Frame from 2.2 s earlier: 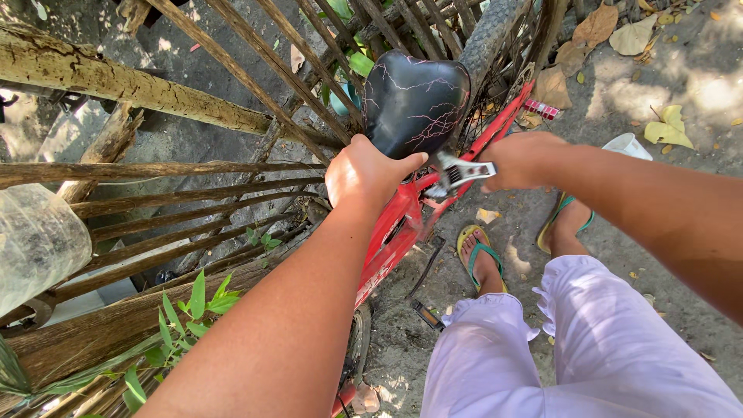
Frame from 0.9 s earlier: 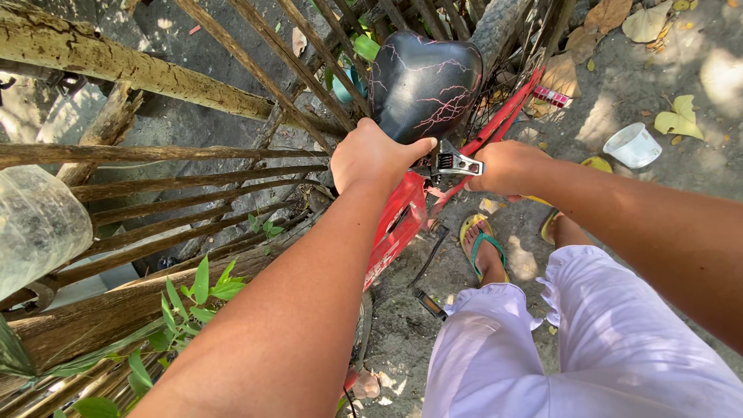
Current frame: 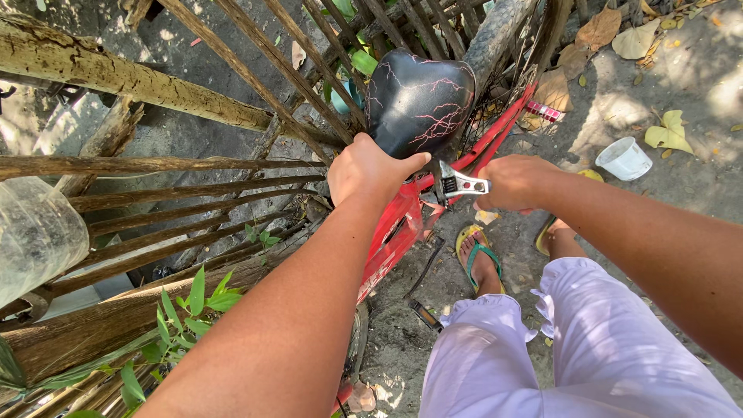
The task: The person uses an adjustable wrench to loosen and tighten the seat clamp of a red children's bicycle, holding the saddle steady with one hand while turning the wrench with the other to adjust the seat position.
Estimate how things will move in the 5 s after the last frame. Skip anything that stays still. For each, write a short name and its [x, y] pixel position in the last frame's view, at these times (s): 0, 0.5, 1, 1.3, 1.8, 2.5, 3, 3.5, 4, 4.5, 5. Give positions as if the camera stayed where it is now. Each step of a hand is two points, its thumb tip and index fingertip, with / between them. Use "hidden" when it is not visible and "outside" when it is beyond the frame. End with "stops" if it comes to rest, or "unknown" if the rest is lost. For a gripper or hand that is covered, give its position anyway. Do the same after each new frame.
adjustable wrench with blue and yellow handle: [481, 186] [478, 193] [472, 189] [470, 188] [476, 188] [462, 217] [472, 232] [477, 161] [453, 210] [487, 197] [467, 160]
right hand: [478, 208]/[494, 202] [472, 214]/[490, 213] [461, 211]/[478, 210] [463, 209]/[477, 206] [466, 210]/[481, 209] [428, 212]/[450, 219] [445, 243]/[463, 249] [480, 183]/[485, 173] [429, 220]/[450, 223] [472, 217]/[491, 218] [470, 180]/[480, 173]

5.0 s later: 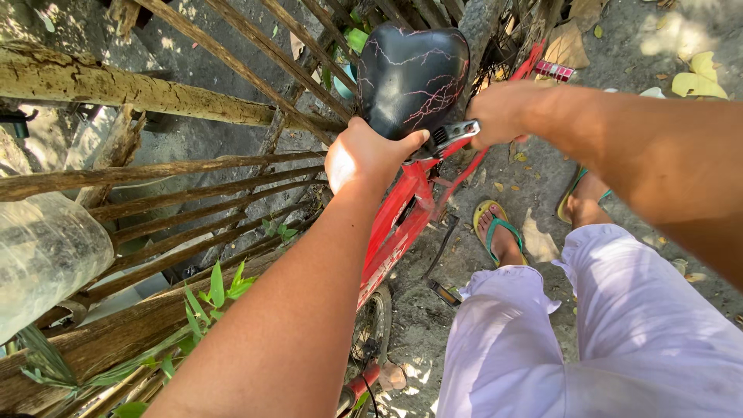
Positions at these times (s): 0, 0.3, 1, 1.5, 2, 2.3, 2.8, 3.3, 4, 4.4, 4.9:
adjustable wrench with blue and yellow handle: [474, 128] [461, 156] [469, 219] [491, 144] [483, 128] [484, 153] [417, 225] [445, 224] [454, 139] [448, 166] [414, 225]
red children's bicycle with black saddle: [409, 195] [408, 196] [408, 196] [409, 195] [408, 197] [408, 197] [393, 212] [396, 209] [406, 198] [406, 200] [392, 212]
right hand: [478, 149]/[489, 140] [448, 179]/[472, 179] [443, 223]/[449, 223] [479, 169]/[496, 161] [466, 156]/[486, 149] [443, 164]/[472, 164] [388, 190]/[403, 208] [416, 223]/[423, 221] [468, 153]/[475, 141] [447, 189]/[460, 189] [396, 228]/[402, 215]

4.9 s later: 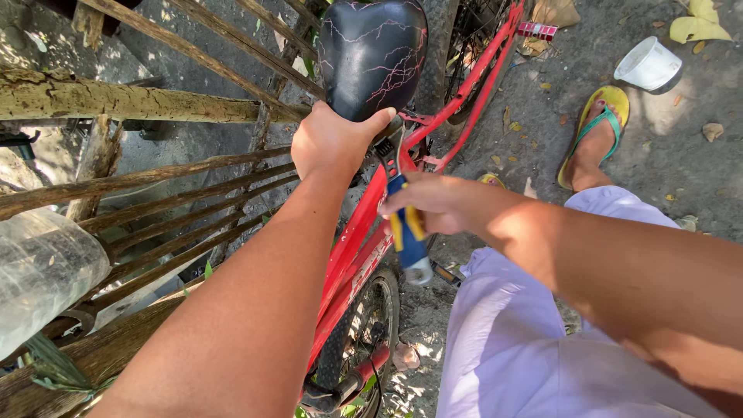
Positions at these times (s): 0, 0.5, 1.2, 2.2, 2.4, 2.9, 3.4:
adjustable wrench with blue and yellow handle: [401, 203] [512, 109] [479, 110] [443, 185] [498, 148] [483, 96] [488, 136]
red children's bicycle with black saddle: [376, 192] [389, 178] [389, 183] [385, 194] stops
left hand: [393, 117]/[336, 124] [392, 119]/[337, 122] [389, 121]/[331, 126] [381, 122]/[322, 128] [381, 122]/[322, 127] [381, 124]/[324, 132] [360, 105]/[324, 127]
right hand: [382, 207]/[389, 195] [491, 109]/[527, 128] [453, 113]/[490, 124] [421, 203]/[436, 207] [490, 178]/[507, 175] [491, 128]/[494, 116] [485, 166]/[490, 159]

